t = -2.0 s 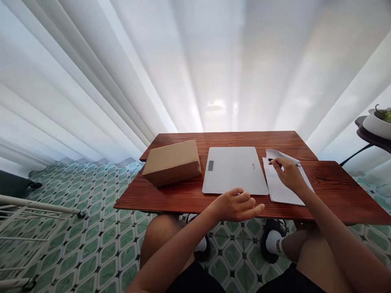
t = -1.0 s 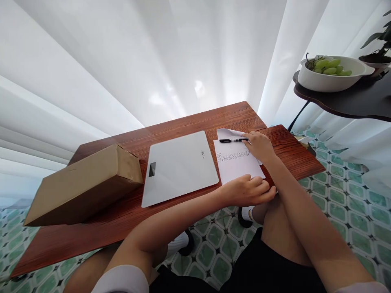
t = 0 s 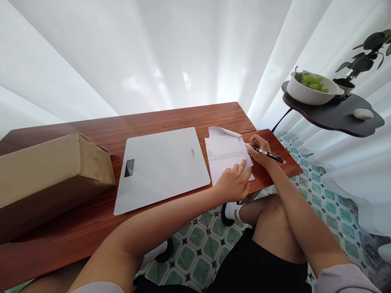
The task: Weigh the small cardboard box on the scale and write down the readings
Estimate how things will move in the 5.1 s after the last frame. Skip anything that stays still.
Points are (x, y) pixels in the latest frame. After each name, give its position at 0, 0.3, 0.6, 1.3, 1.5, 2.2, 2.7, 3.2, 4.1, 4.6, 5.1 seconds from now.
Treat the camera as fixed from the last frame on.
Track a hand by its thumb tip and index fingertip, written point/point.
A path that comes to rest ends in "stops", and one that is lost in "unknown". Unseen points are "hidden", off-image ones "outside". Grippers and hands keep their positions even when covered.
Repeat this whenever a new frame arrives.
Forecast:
black pen: (256, 146) (267, 148) (262, 146) (261, 146) (260, 146) (263, 149) (229, 147) stops
left hand: (249, 182)/(249, 168) (249, 182)/(248, 170) (249, 182)/(248, 171) (249, 182)/(248, 171) (249, 182)/(248, 171) (249, 182)/(249, 171) (249, 183)/(249, 178) (241, 190)/(241, 188) (100, 198)/(103, 200) (34, 205)/(53, 214) outside

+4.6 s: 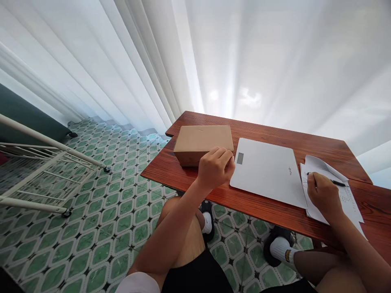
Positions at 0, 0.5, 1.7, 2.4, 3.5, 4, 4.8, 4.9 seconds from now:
small brown cardboard box: (203, 144) (203, 144) (207, 144) (209, 132) (283, 149) (283, 154) (280, 156) (279, 155)
left hand: (231, 157)/(230, 165) (198, 140)/(201, 134) (185, 141)/(178, 133) (184, 137)/(179, 125) (261, 158)/(247, 135) (262, 162)/(249, 142) (260, 168)/(247, 146) (261, 171)/(246, 145)
right hand: (309, 177)/(312, 186) (267, 157)/(266, 160) (227, 143)/(228, 137) (226, 148)/(233, 129) (300, 173)/(313, 152) (305, 174)/(311, 157) (294, 179)/(304, 165) (292, 180)/(304, 165)

